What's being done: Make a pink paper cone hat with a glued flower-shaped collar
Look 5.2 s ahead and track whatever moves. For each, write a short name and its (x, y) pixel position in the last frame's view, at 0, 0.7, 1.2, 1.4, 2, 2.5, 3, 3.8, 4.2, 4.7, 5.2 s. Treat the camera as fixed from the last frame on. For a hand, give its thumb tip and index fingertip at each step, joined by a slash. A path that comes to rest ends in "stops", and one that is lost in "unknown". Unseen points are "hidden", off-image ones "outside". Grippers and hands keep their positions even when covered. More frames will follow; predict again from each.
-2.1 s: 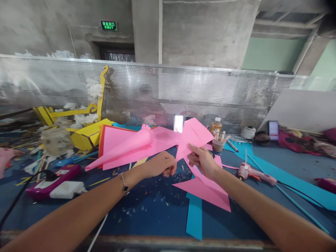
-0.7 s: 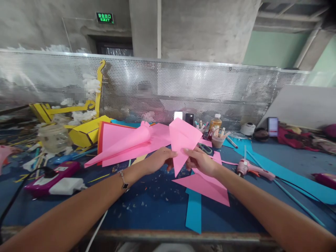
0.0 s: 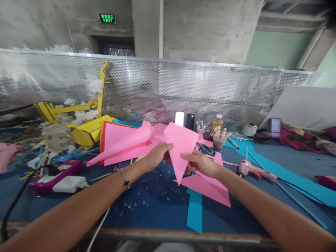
folded pink paper piece: (180, 146) (179, 149) (179, 150) (179, 150) (178, 150) (179, 148) (170, 131) (153, 125) (164, 124) (162, 123) (155, 123)
green-handled scissors: (206, 149) (206, 149) (206, 149) (206, 149) (206, 149) (206, 149) (200, 149) (195, 148) (197, 149) (195, 142) (189, 148)
left hand: (176, 144)/(173, 157) (167, 137)/(168, 148) (166, 136)/(165, 149) (165, 135)/(165, 149) (164, 138)/(164, 149) (166, 138)/(167, 149) (177, 149)/(173, 160) (170, 143)/(168, 145) (170, 149)/(170, 146) (172, 139)/(170, 139) (167, 132)/(167, 134)
right hand: (181, 154)/(187, 167) (180, 157)/(189, 171) (180, 159)/(189, 173) (180, 159)/(189, 172) (179, 158)/(190, 173) (179, 156)/(189, 171) (190, 141)/(189, 154) (194, 152)/(199, 146) (199, 155)/(200, 147) (198, 149)/(200, 141) (183, 152)/(189, 142)

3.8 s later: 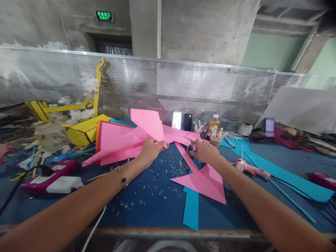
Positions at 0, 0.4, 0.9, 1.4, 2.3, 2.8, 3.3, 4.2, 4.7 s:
folded pink paper piece: (150, 125) (161, 123) (159, 123) (151, 122) (155, 124) (159, 127) (159, 125) (161, 126) (164, 127)
green-handled scissors: (192, 148) (193, 148) (192, 142) (186, 147) (177, 156) (177, 155) (178, 153) stops
left hand: (167, 142)/(165, 144) (167, 148)/(167, 145) (169, 138)/(167, 139) (164, 131)/(164, 134) (170, 138)/(169, 137) (172, 141)/(171, 142) (172, 140)/(170, 140) (172, 141)/(170, 142) (173, 143)/(171, 144)
right hand: (191, 151)/(196, 145) (196, 154)/(197, 147) (195, 148)/(197, 141) (180, 151)/(186, 141) (169, 163)/(175, 150) (170, 161)/(174, 148) (172, 159)/(176, 148) stops

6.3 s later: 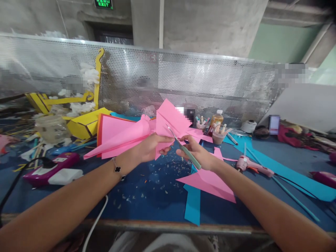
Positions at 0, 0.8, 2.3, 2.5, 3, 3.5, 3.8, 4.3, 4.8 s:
folded pink paper piece: (170, 123) (172, 124) (175, 129) (174, 129) (173, 130) (174, 129) (173, 131) (170, 137) (169, 140)
left hand: (176, 140)/(173, 142) (175, 135)/(174, 138) (175, 138)/(173, 143) (176, 140)/(174, 143) (175, 137)/(172, 141) (175, 139)/(171, 140) (176, 140)/(171, 142) (172, 134)/(173, 143) (174, 137)/(172, 144)
right hand: (174, 154)/(181, 143) (178, 151)/(183, 144) (177, 153)/(182, 140) (176, 155)/(178, 141) (176, 151)/(190, 142) (176, 152)/(192, 150) (175, 151)/(188, 150) (179, 152)/(193, 148) (178, 155)/(193, 150)

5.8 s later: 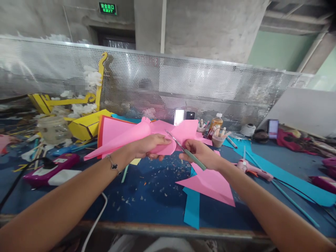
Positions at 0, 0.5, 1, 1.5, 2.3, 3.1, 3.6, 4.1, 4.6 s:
folded pink paper piece: (167, 145) (166, 149) (165, 154) (165, 156) (174, 133) (174, 140) (168, 142) stops
green-handled scissors: (186, 151) (186, 152) (186, 155) (187, 155) (196, 133) (193, 140) (188, 147) (187, 152) (188, 154)
left hand: (172, 141)/(171, 148) (173, 145)/(168, 155) (174, 151)/(168, 160) (170, 154)/(161, 167) (174, 136)/(172, 134) (180, 140)/(180, 138) (174, 140)/(172, 134) (176, 142)/(172, 140) (174, 143)/(168, 140)
right hand: (177, 159)/(191, 152) (178, 160)/(193, 151) (180, 164)/(190, 154) (181, 165)/(193, 151) (186, 141)/(200, 133) (185, 143)/(193, 133) (180, 153)/(183, 137) (181, 161)/(179, 139) (181, 160)/(179, 139)

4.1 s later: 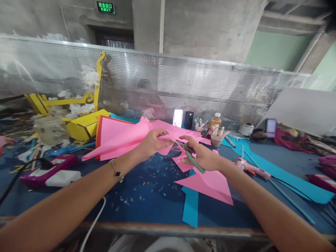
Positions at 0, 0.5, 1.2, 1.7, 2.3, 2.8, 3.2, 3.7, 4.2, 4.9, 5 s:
left hand: (175, 142)/(171, 141) (173, 144)/(168, 141) (173, 146)/(164, 136) (176, 147)/(168, 137) (176, 146)/(168, 138) (173, 135)/(166, 135) (174, 139)/(166, 141) (172, 134)/(165, 139) stops

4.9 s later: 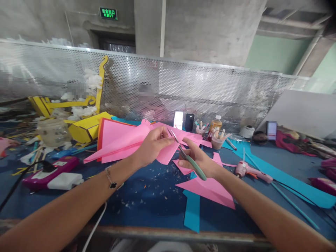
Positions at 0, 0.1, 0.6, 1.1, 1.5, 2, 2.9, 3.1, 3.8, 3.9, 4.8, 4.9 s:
green-handled scissors: (185, 154) (185, 153) (184, 154) (185, 154) (187, 146) (190, 147) (186, 151) (186, 151) (186, 152) stops
left hand: (175, 137)/(166, 141) (174, 137)/(166, 141) (174, 135)/(164, 139) (175, 139)/(167, 142) (172, 137)/(166, 140) (172, 139)/(172, 138) (173, 142)/(170, 138) (171, 143)/(166, 137) (174, 143)/(166, 139) (174, 144)/(167, 140) (174, 142)/(168, 138) (174, 140)/(168, 138)
right hand: (178, 165)/(177, 141) (178, 164)/(178, 141) (175, 163)/(175, 140) (175, 163)/(177, 140) (178, 151)/(184, 133) (183, 152)/(187, 129) (181, 159)/(181, 135) (180, 160)/(180, 136) (179, 162)/(179, 136) (180, 163)/(179, 136) (179, 159)/(179, 137) (178, 161)/(178, 137)

